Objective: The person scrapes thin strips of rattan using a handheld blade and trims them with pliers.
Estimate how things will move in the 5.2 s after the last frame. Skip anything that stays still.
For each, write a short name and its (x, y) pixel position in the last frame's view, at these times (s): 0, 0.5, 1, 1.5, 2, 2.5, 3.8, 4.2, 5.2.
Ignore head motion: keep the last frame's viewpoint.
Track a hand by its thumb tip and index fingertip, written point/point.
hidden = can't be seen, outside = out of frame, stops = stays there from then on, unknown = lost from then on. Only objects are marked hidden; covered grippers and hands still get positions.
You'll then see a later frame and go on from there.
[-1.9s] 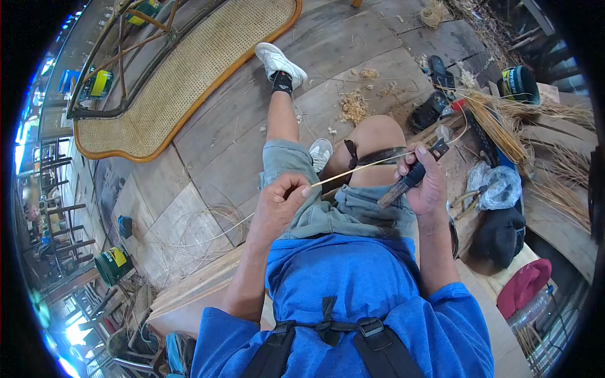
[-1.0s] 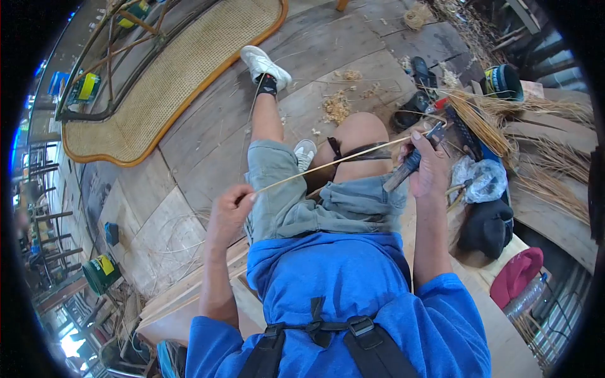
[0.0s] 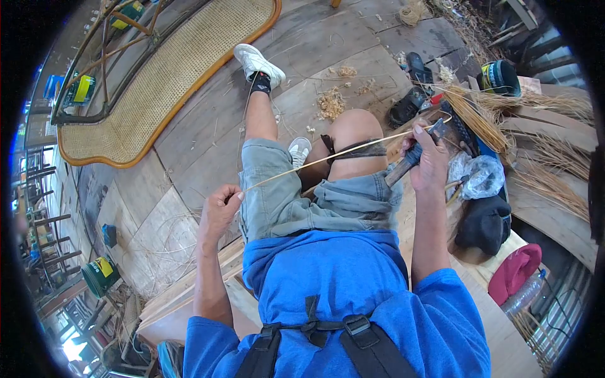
long thin rattan strip: (307, 165) (316, 157) (316, 160) (316, 162) (317, 166) (315, 165) (268, 207) (255, 221) (230, 192)
knife with black-wrapped handle: (414, 155) (443, 145) (444, 146) (449, 146) (451, 148) (449, 146) (412, 154) (409, 161) (452, 132)
left hand: (240, 195)/(240, 197) (201, 202)/(201, 204) (199, 205)/(200, 207) (193, 209)/(193, 213) (184, 218)/(184, 222) (185, 218)/(185, 221) outside (372, 205)/(373, 164) (181, 168)/(192, 172)
right hand: (417, 126)/(418, 125) (447, 119)/(447, 118) (449, 120)/(449, 119) (456, 120)/(454, 120) (459, 123)/(456, 123) (458, 122)/(455, 122) (423, 123)/(420, 123) (418, 130)/(414, 128) (463, 108)/(460, 108)

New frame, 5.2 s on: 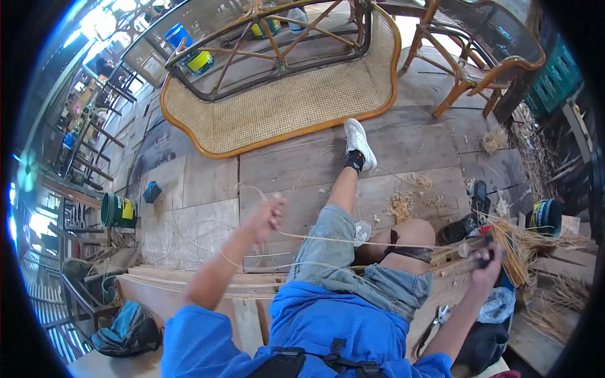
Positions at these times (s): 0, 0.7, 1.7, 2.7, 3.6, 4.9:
long thin rattan strip: (312, 237) (268, 234) (408, 251) (383, 259) (383, 259) (375, 264)
knife with black-wrapped handle: (484, 260) (399, 254) (431, 263) (405, 277) (447, 273) (472, 247)
left hand: (280, 197)/(285, 205) (261, 225)/(252, 223) (360, 258)/(359, 247) (369, 263)/(371, 266) (371, 264)/(374, 267) (365, 269)/(363, 273)
right hand: (499, 243)/(497, 242) (406, 231)/(405, 228) (439, 238)/(436, 242) (419, 252)/(402, 253) (453, 247)/(442, 255) (475, 230)/(472, 227)

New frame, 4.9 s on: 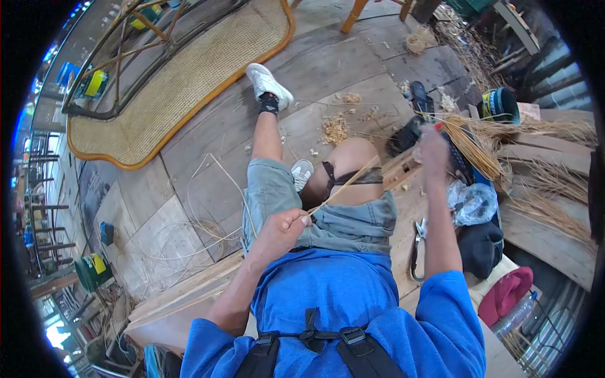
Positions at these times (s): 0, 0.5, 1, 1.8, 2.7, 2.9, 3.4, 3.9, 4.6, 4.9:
long thin rattan strip: (317, 209) (339, 207) (358, 181) (308, 235) (288, 253) (242, 274) (365, 175) (263, 227) (323, 221) (306, 234)
knife with black-wrapped handle: (427, 151) (420, 195) (394, 180) (371, 181) (377, 180) (399, 184) (376, 181) (381, 183) (346, 252) (357, 239)
left hand: (307, 219)/(308, 223) (328, 215)/(327, 214) (352, 190)/(353, 196) (263, 290)/(262, 296) (246, 301)/(238, 310) (247, 291)/(244, 298) (358, 185)/(351, 200) (235, 275)/(236, 289) (309, 238)/(310, 235) (285, 256)/(288, 254)
right hand: (424, 132)/(419, 130) (430, 165)/(425, 168) (391, 178)/(392, 169) (366, 184)/(376, 181) (374, 179)/(383, 180) (387, 177)/(390, 177) (372, 182)/(382, 174) (375, 180)/(380, 174) (326, 231)/(322, 225) (341, 215)/(337, 214)

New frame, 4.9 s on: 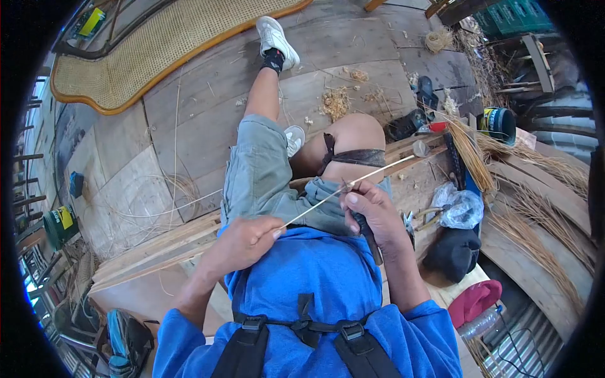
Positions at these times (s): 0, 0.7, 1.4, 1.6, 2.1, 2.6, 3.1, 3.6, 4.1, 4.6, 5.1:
long thin rattan strip: (307, 211) (317, 12) (242, 167) (225, 179) (225, 209) (233, 205) (283, 181) (289, 184) (373, 155) (372, 152) (337, 178)
knife with black-wrapped handle: (363, 225) (308, 192) (378, 158) (371, 160) (372, 159) (376, 159) (386, 152) (405, 166) (421, 179) (387, 158) (372, 165)
left hand: (279, 233)/(280, 230) (288, 48)/(292, 48) (206, 216)/(229, 213) outside outside (344, 349)/(386, 333) (270, 189)/(265, 190) (252, 198)/(246, 195) (357, 174)/(348, 174) (363, 165)/(354, 166) (325, 191)/(313, 195)
right hand: (352, 195)/(345, 194) (308, 143)/(288, 161) (396, 124)/(390, 122) (387, 123)/(380, 122) (386, 123)/(379, 122) (390, 124)/(381, 123) (398, 122)/(392, 121) (521, 133)/(514, 131) (423, 157)/(416, 154) (390, 159)/(390, 166) (369, 168)/(376, 172)

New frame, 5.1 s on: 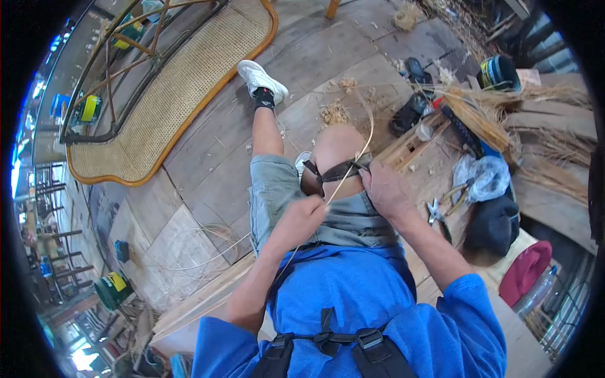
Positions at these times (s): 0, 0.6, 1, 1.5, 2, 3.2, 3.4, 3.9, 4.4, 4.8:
long thin rattan strip: (336, 192) (320, 203) (341, 185) (304, 228) (360, 162) (296, 234) (296, 223) (326, 203) (306, 238) (357, 170)
knife with black-wrapped handle: (367, 169) (366, 169) (369, 168) (372, 164) (370, 170) (369, 167) (367, 168) (372, 165) (406, 157) (374, 164)
left hand: (327, 207)/(320, 214) (309, 202)/(300, 205) (333, 194)/(322, 205) (229, 303)/(226, 314) (353, 172)/(343, 182) (228, 308)/(225, 320) (239, 255)/(233, 252) (317, 213)/(306, 224) (281, 261)/(275, 276) (356, 175)/(346, 187)
right hand: (364, 172)/(374, 174) (364, 172)/(372, 172) (366, 170)/(375, 172) (373, 165)/(380, 166) (368, 171)/(378, 170) (364, 169)/(375, 169) (363, 169)/(374, 169) (369, 169)/(379, 169) (396, 155)/(400, 153) (372, 169)/(382, 167)

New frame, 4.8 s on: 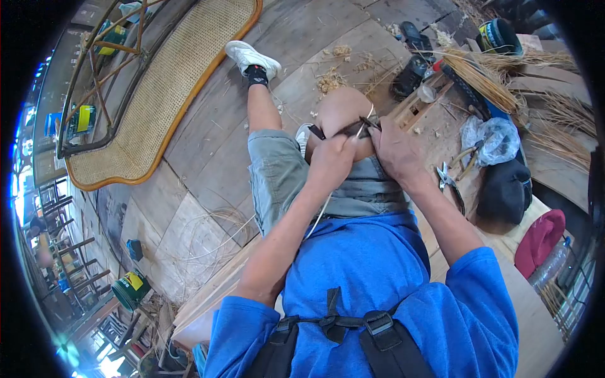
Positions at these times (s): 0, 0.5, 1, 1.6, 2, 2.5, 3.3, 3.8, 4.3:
long thin rattan strip: (357, 135) (325, 192) (317, 174) (328, 170) (362, 128) (312, 221) (332, 187) (324, 192) (318, 211)
knife with black-wrapped handle: (375, 128) (368, 125) (371, 127) (375, 126) (375, 131) (373, 130) (364, 208) (360, 210) (372, 200)
left hand: (356, 140)/(347, 153) (267, 230)/(263, 222) (169, 250)/(245, 212) (322, 182)/(320, 188) (354, 136)/(353, 141) (269, 287)/(273, 294) (321, 199)/(321, 200) (316, 210)/(317, 211) (298, 241)/(299, 239)
right hand: (374, 132)/(384, 130) (367, 128)/(376, 124) (369, 130)/(378, 126) (372, 128)/(381, 123) (374, 133)/(386, 129) (370, 134)/(382, 131) (340, 182)/(331, 186) (333, 188)/(332, 193) (343, 174)/(341, 172)

